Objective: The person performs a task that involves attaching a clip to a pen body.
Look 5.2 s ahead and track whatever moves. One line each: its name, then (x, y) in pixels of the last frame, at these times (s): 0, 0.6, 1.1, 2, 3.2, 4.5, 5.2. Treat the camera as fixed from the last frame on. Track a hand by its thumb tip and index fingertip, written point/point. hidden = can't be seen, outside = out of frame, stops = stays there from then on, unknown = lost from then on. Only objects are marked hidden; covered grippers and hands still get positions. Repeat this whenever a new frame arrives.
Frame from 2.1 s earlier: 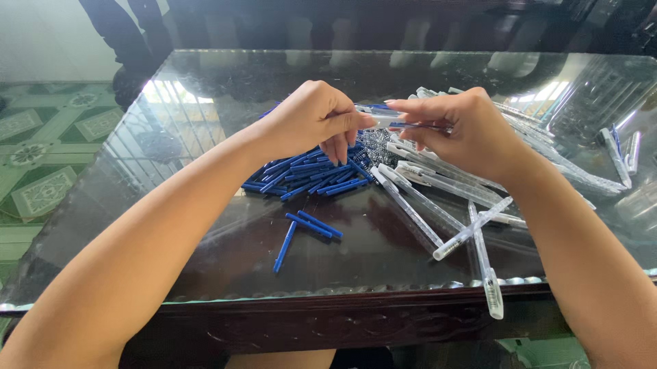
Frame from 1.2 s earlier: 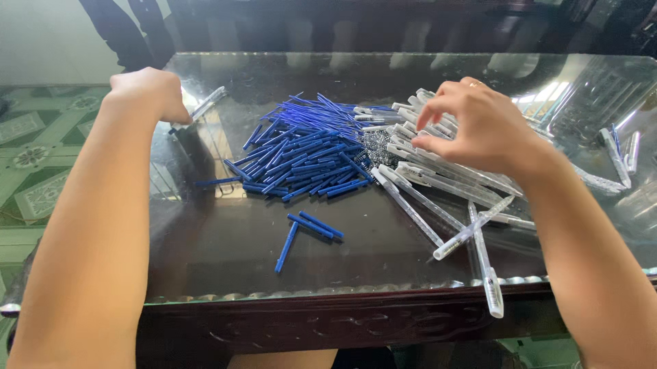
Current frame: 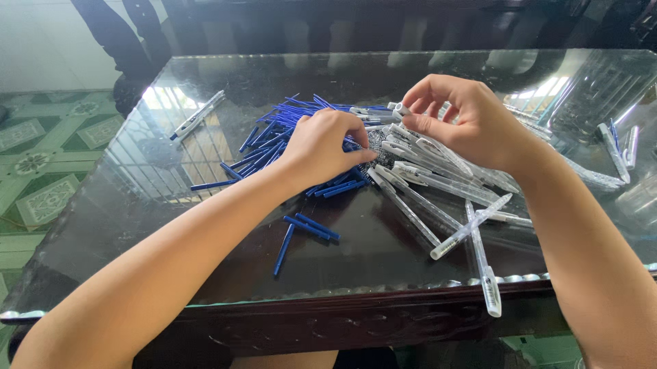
clear pen barrel: (433, 138) (435, 135) (425, 136) (419, 137) (420, 130) (427, 119) (423, 126)
small metal spring: hidden (375, 130) (369, 129) (375, 126) (378, 125) (383, 114) (382, 112)
left hand: (376, 156)/(362, 150) (372, 138)/(362, 142) (363, 139)/(365, 126) (370, 128)/(374, 116) (377, 137)/(378, 110) (380, 122)/(380, 111) (381, 121)/(384, 113)
right hand: (404, 120)/(405, 118) (403, 127)/(395, 130) (394, 130)/(388, 138) (384, 143)/(383, 141) (393, 126)/(392, 134) (399, 115)/(398, 117) (395, 122)/(393, 124)

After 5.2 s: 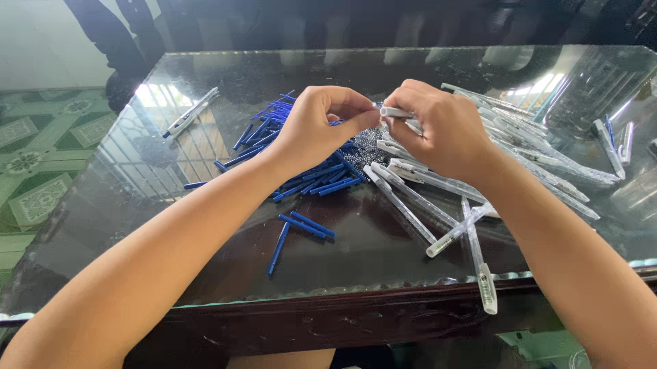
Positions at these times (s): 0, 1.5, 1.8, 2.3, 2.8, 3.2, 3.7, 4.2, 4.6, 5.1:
thin blue ink refill: hidden hidden hidden (289, 86) (343, 90) (359, 107) hidden hidden hidden hidden
left hand: (376, 117)/(379, 109) (309, 97)/(320, 81) (289, 116)/(290, 120) (245, 71)/(264, 77) (286, 69)/(300, 76) (333, 104)/(338, 102) (293, 140)/(291, 137) (307, 127)/(307, 126) (309, 124)/(308, 123) (317, 117)/(314, 114)
right hand: (390, 119)/(389, 121) (404, 107)/(380, 83) (398, 109)/(389, 96) (400, 108)/(389, 97) (401, 116)/(379, 99) (390, 121)/(370, 108) (392, 120)/(379, 113) (391, 128)/(377, 118) (390, 127)/(376, 120) (395, 122)/(382, 110)

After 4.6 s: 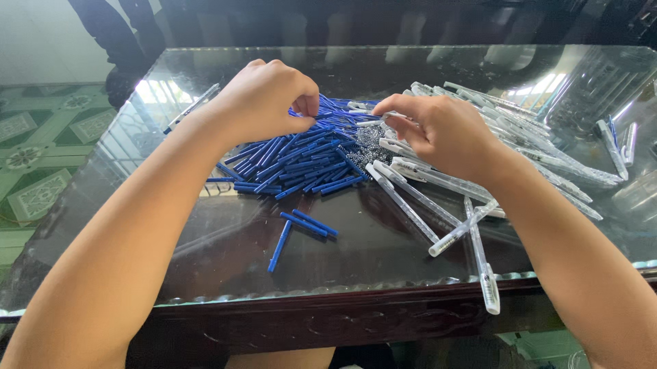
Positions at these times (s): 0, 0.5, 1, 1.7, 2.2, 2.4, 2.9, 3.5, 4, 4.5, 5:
clear pen barrel: (421, 124) (425, 121) (419, 116) (414, 122) (370, 103) (227, 45) (186, 103) stops
clear pen barrel: hidden hidden hidden hidden hidden hidden hidden (416, 138) (411, 122) (414, 127) (414, 127)
short blue plastic pen insert: hidden (320, 109) (370, 113) (364, 122) hidden hidden hidden hidden hidden hidden hidden
left hand: (311, 121)/(310, 120) (319, 114)/(317, 111) (374, 122)/(369, 120) (365, 128)/(353, 128) (342, 103)/(350, 110) (203, 47)/(168, 76) (179, 110)/(151, 119) (346, 156)/(344, 146) (354, 150)/(349, 146) (360, 124)/(355, 124) (368, 130)/(372, 117)
right hand: (392, 125)/(378, 117) (397, 119)/(384, 108) (382, 127)/(389, 108) (377, 131)/(380, 113) (373, 132)/(374, 85) (400, 122)/(404, 68) (387, 134)/(394, 119) (388, 137)/(396, 134) (386, 111)/(372, 105) (382, 123)/(382, 125) (384, 132)/(380, 131)

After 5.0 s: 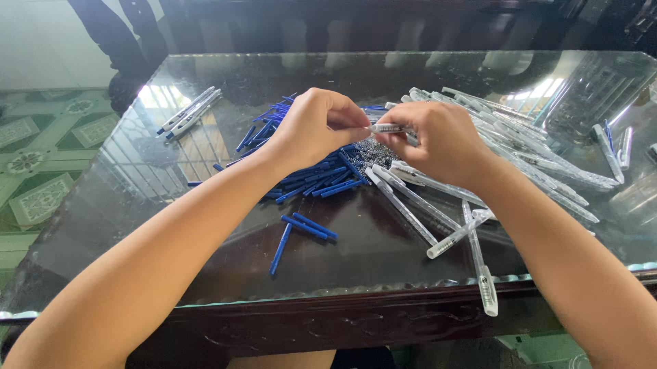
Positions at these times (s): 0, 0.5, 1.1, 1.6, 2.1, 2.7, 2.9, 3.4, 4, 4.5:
clear pen barrel: (413, 132) (419, 126) (416, 127) (421, 118) (421, 119) (423, 123) (426, 117) (431, 114) (424, 119) (419, 124)
small metal spring: (370, 129) (374, 124) (373, 126) (380, 108) (380, 105) (381, 109) (386, 99) (380, 109) (374, 112) (382, 116)
left hand: (367, 135)/(371, 123) (371, 135)/(371, 110) (371, 129)/(373, 124) (377, 122)/(382, 114) (376, 113)/(381, 113) (373, 117)/(375, 116) (376, 110)/(383, 108) (370, 117)/(376, 113) (364, 117)/(368, 116) (375, 117)/(373, 114)
right hand: (383, 138)/(380, 136) (389, 123)/(378, 123) (391, 126)/(382, 134) (393, 114)/(388, 123) (391, 110)/(388, 124) (389, 116)/(391, 123) (388, 116)/(390, 127) (393, 113)/(387, 114) (391, 118)/(386, 114) (387, 121)/(372, 104)

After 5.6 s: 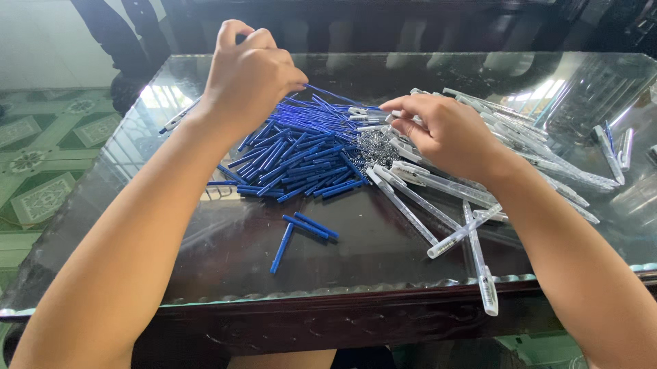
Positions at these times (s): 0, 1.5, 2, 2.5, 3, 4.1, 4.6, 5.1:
clear pen barrel: (423, 125) (420, 129) (419, 129) (418, 119) (410, 126) (177, 109) stops
clear pen barrel: (417, 198) (417, 198) (417, 198) (417, 198) (417, 198) (417, 198) (419, 196) (411, 162)
short blue plastic pen insert: hidden hidden (317, 126) (358, 115) (368, 121) hidden hidden hidden
left hand: (292, 77)/(303, 84) (316, 138)/(313, 132) (321, 133)/(319, 129) (372, 137)/(376, 112) (374, 129)/(354, 130) (176, 107)/(136, 102) (363, 165)/(353, 155) (358, 149)/(354, 146)
right hand: (397, 124)/(383, 111) (385, 131)/(374, 123) (387, 132)/(374, 125) (380, 126)/(383, 106) (376, 126)/(380, 113) (393, 160)/(389, 155) (380, 175)/(395, 168) (383, 139)/(375, 136)

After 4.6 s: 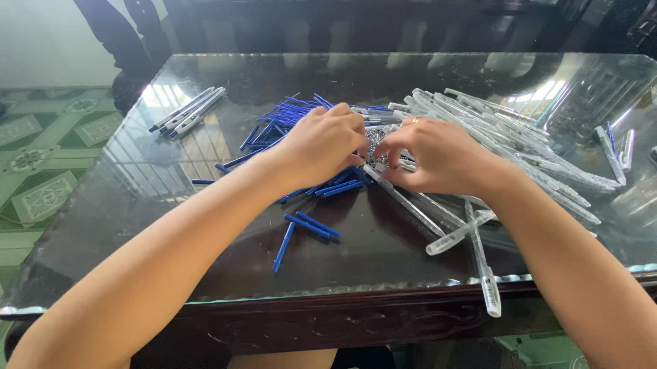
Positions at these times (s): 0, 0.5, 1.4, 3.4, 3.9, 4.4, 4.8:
clear pen barrel: (420, 197) (413, 163) hidden hidden hidden (592, 136) (433, 102)
clear pen barrel: (467, 230) (467, 230) (470, 228) (447, 215) stops
left hand: (365, 165)/(355, 155) (359, 149)/(355, 147) (349, 147)/(346, 169) (350, 146)/(355, 148) (362, 149)/(361, 148) (371, 81)/(375, 95) (378, 76)/(386, 69)
right hand: (382, 176)/(396, 169) (385, 140)/(376, 137) (448, 257)/(405, 246) unknown

